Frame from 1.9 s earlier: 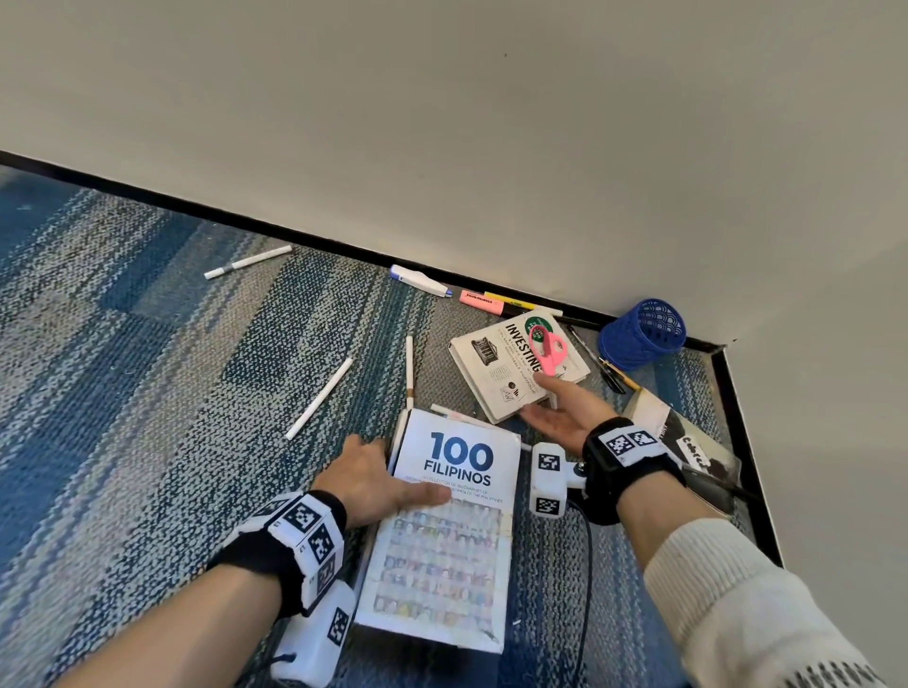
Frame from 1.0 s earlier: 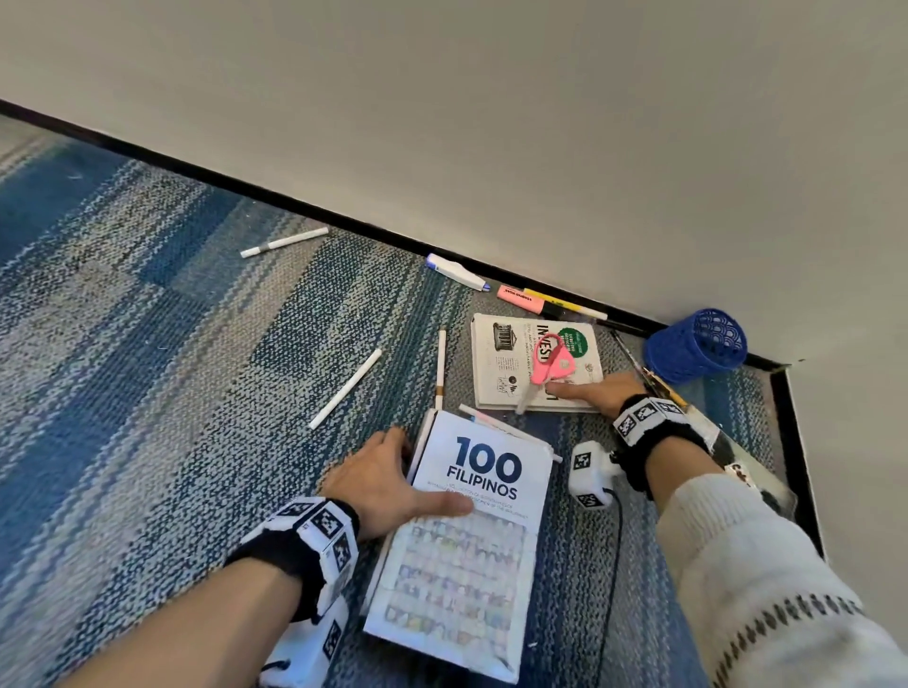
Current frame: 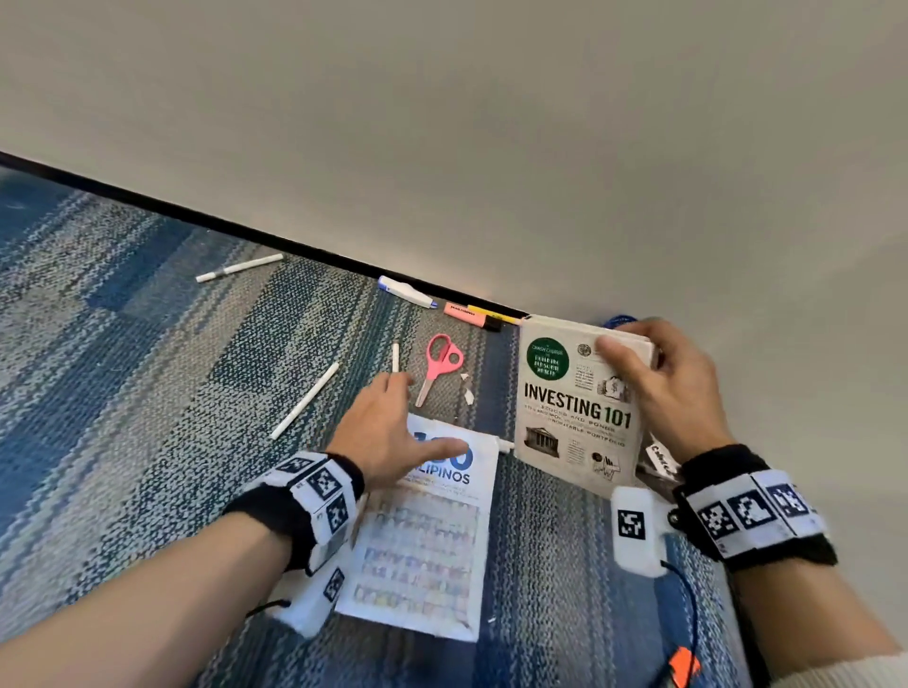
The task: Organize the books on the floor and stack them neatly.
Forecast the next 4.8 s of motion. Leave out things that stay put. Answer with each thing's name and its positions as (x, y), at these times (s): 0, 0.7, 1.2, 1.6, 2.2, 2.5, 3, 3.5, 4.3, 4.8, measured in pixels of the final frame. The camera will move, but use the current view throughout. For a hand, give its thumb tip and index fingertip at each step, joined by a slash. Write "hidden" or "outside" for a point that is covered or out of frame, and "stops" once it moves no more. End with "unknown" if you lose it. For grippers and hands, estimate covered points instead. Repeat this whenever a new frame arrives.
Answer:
Investing 101 book: (579, 407) (370, 467) (390, 482) (402, 479) (598, 529) outside (661, 628) (586, 596) outside (623, 617)
small paper scrap: (467, 392) (467, 392) (458, 380) (514, 392) outside outside outside outside hidden hidden
left hand: (470, 446)/(414, 383) (359, 373)/(351, 407) (373, 392)/(337, 407) (380, 391)/(344, 407) (602, 436)/(559, 447) (760, 613)/(713, 619) (688, 536)/(643, 541) (612, 512)/(575, 516) (685, 598)/(645, 591) (642, 521)/(603, 529)
right hand: (601, 343)/(611, 341) (474, 402)/(471, 373) (464, 384)/(467, 383) (512, 399)/(518, 406) outside outside outside outside unknown

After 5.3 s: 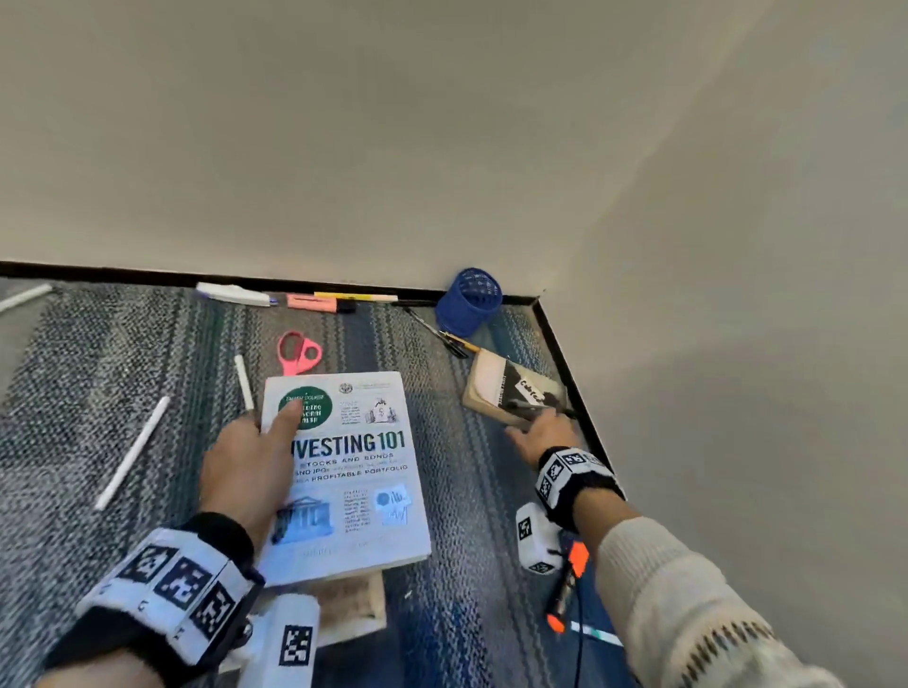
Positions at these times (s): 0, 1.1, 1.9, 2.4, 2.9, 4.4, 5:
100 Filipinos book stack: (340, 607) (340, 607) (318, 635) (241, 598) (312, 414) (409, 140) hidden
Investing 101 book: (345, 472) (318, 526) (237, 475) (257, 594) (304, 463) (430, 145) hidden
Wuthering Heights book: (515, 390) (551, 386) (313, 520) (332, 552) (378, 554) (420, 164) hidden
left hand: (302, 391)/(296, 434) (269, 451)/(232, 471) (301, 485)/(267, 479) (261, 505)/(273, 515) (360, 565)/(297, 456) (299, 269)/(249, 22) unknown
right hand: (509, 428)/(545, 422) (564, 358)/(589, 359) (329, 482)/(298, 501) (339, 499)/(305, 526) (387, 530)/(374, 480) (497, 319)/(480, 236) unknown

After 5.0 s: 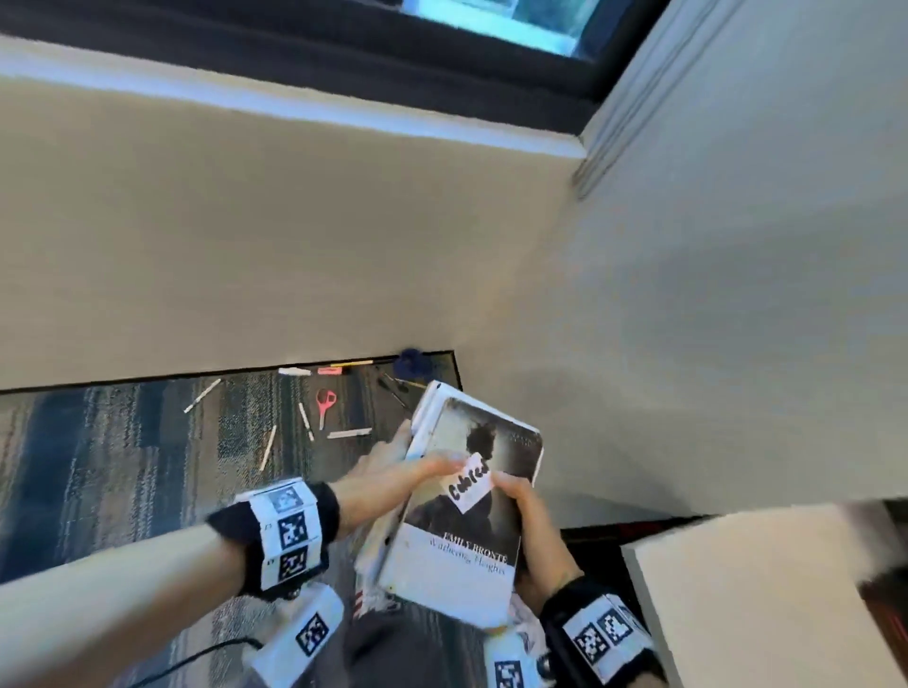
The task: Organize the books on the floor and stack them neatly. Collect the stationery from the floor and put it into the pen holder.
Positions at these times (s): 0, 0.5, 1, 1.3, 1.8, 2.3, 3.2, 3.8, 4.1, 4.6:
100 Filipinos book stack: (383, 525) (716, 614) hidden hidden hidden hidden hidden hidden hidden hidden
Wuthering Heights book: (465, 511) outside outside outside outside outside hidden hidden hidden hidden
pair of white markers: (349, 433) (349, 433) (349, 433) (349, 433) (349, 433) (349, 433) (349, 433) (349, 433) (361, 437) (386, 416)
left hand: (452, 455)/(433, 428) outside/(781, 657) outside outside/(885, 687) (907, 580)/(890, 543) (843, 563)/(834, 554) (330, 424)/(324, 429) (340, 433)/(338, 420) (343, 437)/(344, 433) (376, 422)/(371, 425)
right hand: (477, 475)/(458, 477) outside outside outside outside/(870, 569) outside (419, 435)/(421, 435) (402, 457)/(405, 456) (390, 456)/(393, 454) (392, 409)/(388, 415)

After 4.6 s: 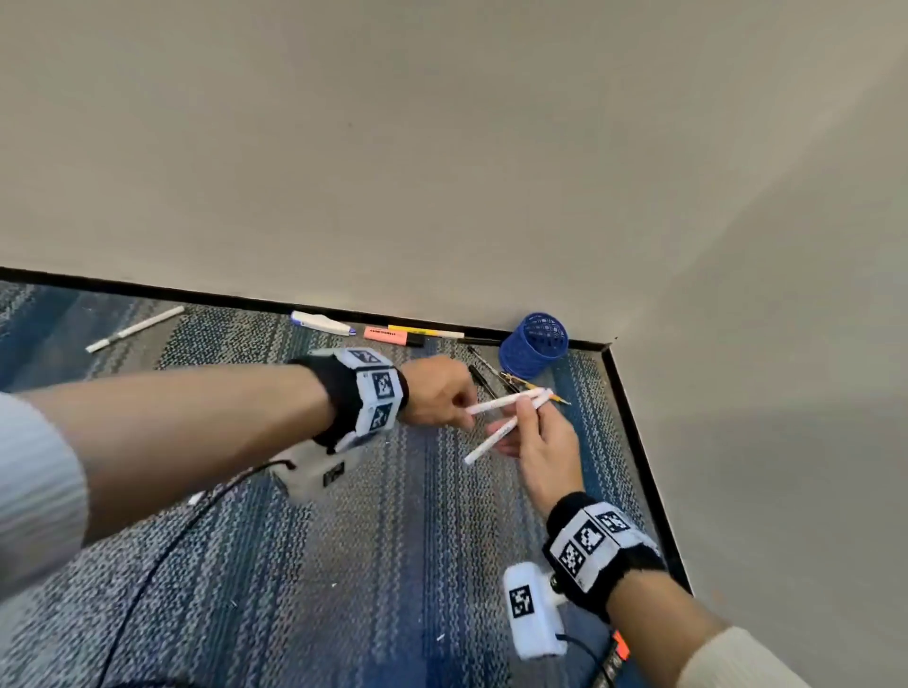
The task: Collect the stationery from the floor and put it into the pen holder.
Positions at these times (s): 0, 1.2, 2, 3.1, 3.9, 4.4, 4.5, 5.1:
plain white marker: (196, 498) (288, 430) (416, 429) hidden hidden hidden hidden hidden
white marker with brown band: (320, 417) (320, 417) (318, 401) (623, 550) (557, 445) (520, 386) (513, 375) hidden
pair of white markers: (506, 416) (398, 455) (440, 429) (631, 555) (608, 634) (546, 394) (526, 375) (611, 394)
white marker with green band: outside outside outside outside (590, 563) (537, 476) (521, 467) hidden
orange and black highlighter: (616, 655) (616, 655) (616, 655) (616, 655) (592, 605) (478, 395) (477, 384) (600, 411)
left hand: (475, 427)/(463, 435) (255, 458)/(253, 458) (327, 438)/(308, 435) (625, 534)/(591, 536) (568, 624)/(556, 589) (475, 438)/(453, 434) (468, 426)/(446, 420) (508, 338)/(475, 322)
right hand: (517, 403)/(503, 419) (384, 470)/(414, 475) (413, 435)/(407, 440) (605, 559)/(623, 580) (628, 651)/(631, 644) (520, 379)/(521, 407) (486, 365)/(494, 388) (577, 394)/(579, 402)

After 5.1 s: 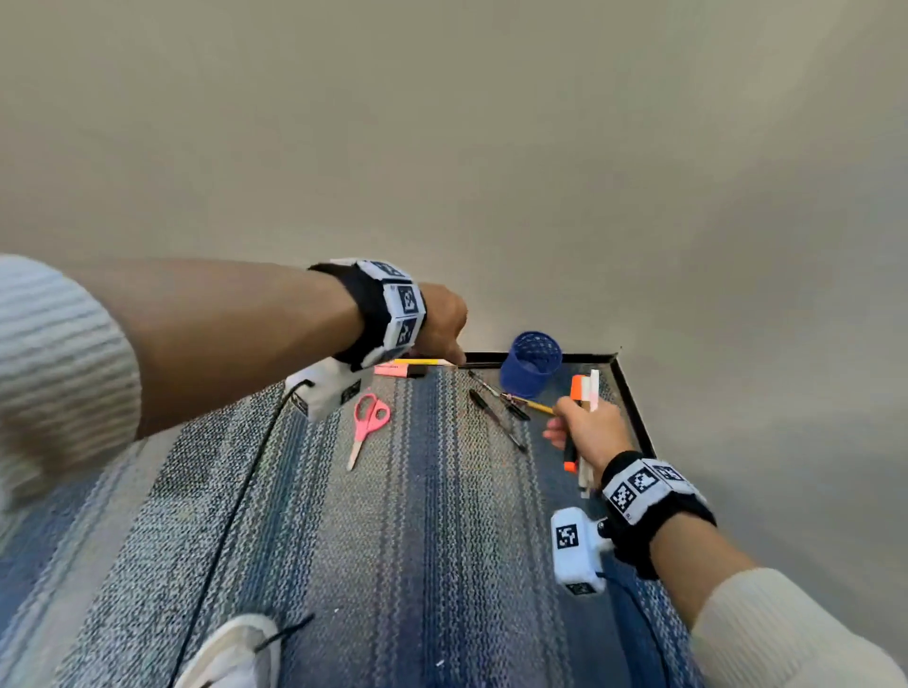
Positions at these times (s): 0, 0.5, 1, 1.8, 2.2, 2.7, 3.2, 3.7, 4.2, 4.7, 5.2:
blue mesh pen holder: (531, 363) (531, 363) (539, 359) (485, 422) (431, 436) (433, 406) (432, 399) (439, 394) (432, 395) (439, 393) (354, 392)
pair of white markers: (590, 404) (559, 417) (557, 439) (511, 391) (432, 436) (439, 391) (438, 380) (444, 375) (436, 374) (442, 376) (365, 373)
orange and black highlighter: (573, 423) (554, 412) (551, 429) (496, 370) (421, 428) (424, 387) (423, 378) (430, 372) (423, 372) (428, 371) (350, 369)
yellow-orange pencil: (535, 406) (535, 406) (529, 417) hidden hidden (453, 398) (453, 382) (461, 375) (452, 374) (459, 376) (382, 380)
black ballpoint pen: (497, 420) (497, 420) (497, 420) (497, 420) (497, 420) (497, 420) (495, 411) (504, 387) (514, 361) (524, 333) (379, 375)
clear pen with black cap: (498, 396) (498, 396) (498, 396) (498, 396) (498, 396) (498, 396) (498, 396) (491, 389) (506, 354) (525, 310) (377, 378)
slim black pen: (481, 366) (481, 366) (481, 366) (481, 366) (481, 366) (481, 366) (481, 366) (481, 366) (473, 371) (514, 330) (368, 371)
left hand: (468, 359)/(441, 348) (450, 384)/(441, 382) (534, 390)/(522, 337) (482, 450)/(485, 389) (422, 466)/(426, 402) (435, 433)/(420, 381) (441, 420)/(423, 370) (446, 413)/(425, 362) (440, 412)/(422, 366) (444, 415)/(428, 368) (364, 415)/(349, 366)
right hand: (555, 407)/(555, 416) (559, 432)/(560, 414) (552, 448)/(560, 441) (496, 405)/(510, 396) (446, 440)/(450, 425) (476, 362)/(482, 359) (507, 422)/(511, 423) (489, 402)/(502, 392) (483, 387)/(486, 369) (517, 313)/(511, 320) (380, 340)/(391, 346)

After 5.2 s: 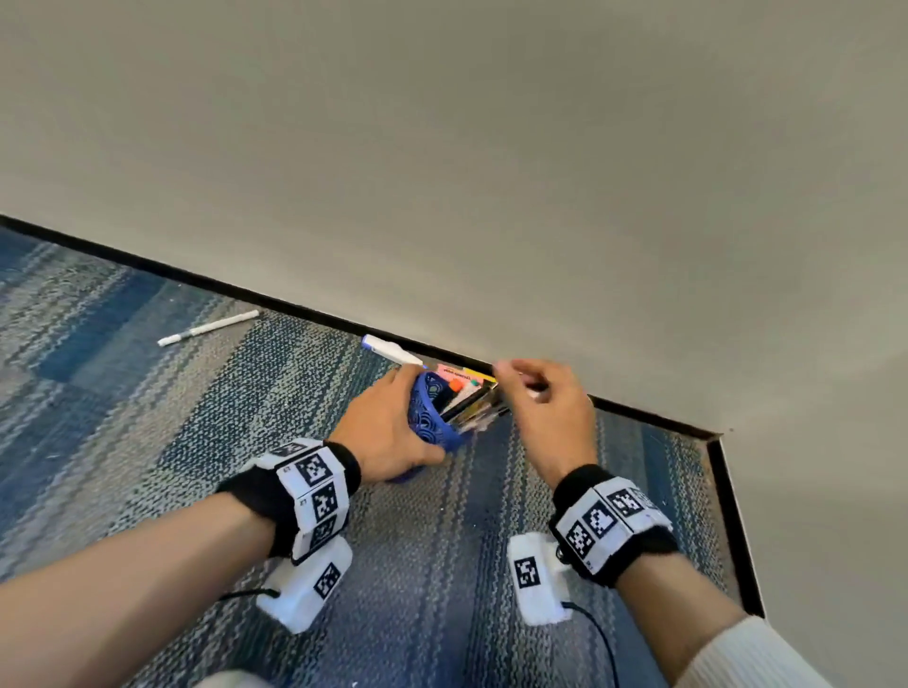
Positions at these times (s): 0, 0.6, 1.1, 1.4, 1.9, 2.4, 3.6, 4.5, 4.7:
blue mesh pen holder: (434, 411) (356, 399) (341, 421) (222, 426) (75, 328) (93, 320) (298, 384) (305, 392) (305, 399)
white marker with grey band: (209, 328) (209, 328) (209, 328) (209, 328) (209, 328) (242, 315) (331, 386) (338, 391) (337, 398)
pair of white markers: (463, 399) (381, 386) (369, 410) (264, 399) (105, 301) (115, 292) hidden hidden hidden
orange and black highlighter: (450, 392) (366, 379) (361, 399) (242, 397) (83, 302) (98, 292) (322, 371) (329, 377) (330, 384)
yellow-orange pencil: (477, 411) (391, 386) (330, 391) (284, 394) (120, 290) (130, 277) (351, 379) (355, 388) (354, 398)
black ballpoint pen: (475, 404) (382, 384) (380, 435) (220, 436) (36, 292) outside (278, 367) (272, 384) (267, 393)
clear pen with black cap: (482, 416) (387, 398) (386, 440) (255, 437) (87, 314) (53, 282) (302, 388) (300, 403) (295, 412)
slim black pen: (470, 400) (388, 400) (380, 421) (316, 391) (214, 343) (118, 298) (324, 395) (336, 413) (339, 417)
yellow and white marker: (480, 376) (502, 398) (448, 362) (266, 411) (110, 320) (129, 306) (328, 392) (354, 403) (334, 409)
pink highlighter: (454, 376) (454, 376) (454, 376) (454, 376) (454, 376) (454, 376) (464, 379) (339, 407) (327, 426)
left hand: (454, 458)/(439, 380) (370, 439)/(352, 372) (358, 468)/(343, 378) (255, 479)/(225, 389) (121, 363)/(70, 309) (123, 347)/(69, 296) (296, 423)/(301, 361) (302, 436)/(314, 364) (301, 440)/(316, 369)
right hand: (500, 368)/(505, 376) (509, 417)/(523, 400) (431, 366)/(447, 358) (300, 320)/(321, 331) (234, 367)/(245, 351) (227, 349)/(211, 332) (462, 392)/(467, 367) (387, 359)/(397, 352) (452, 459)/(426, 421)

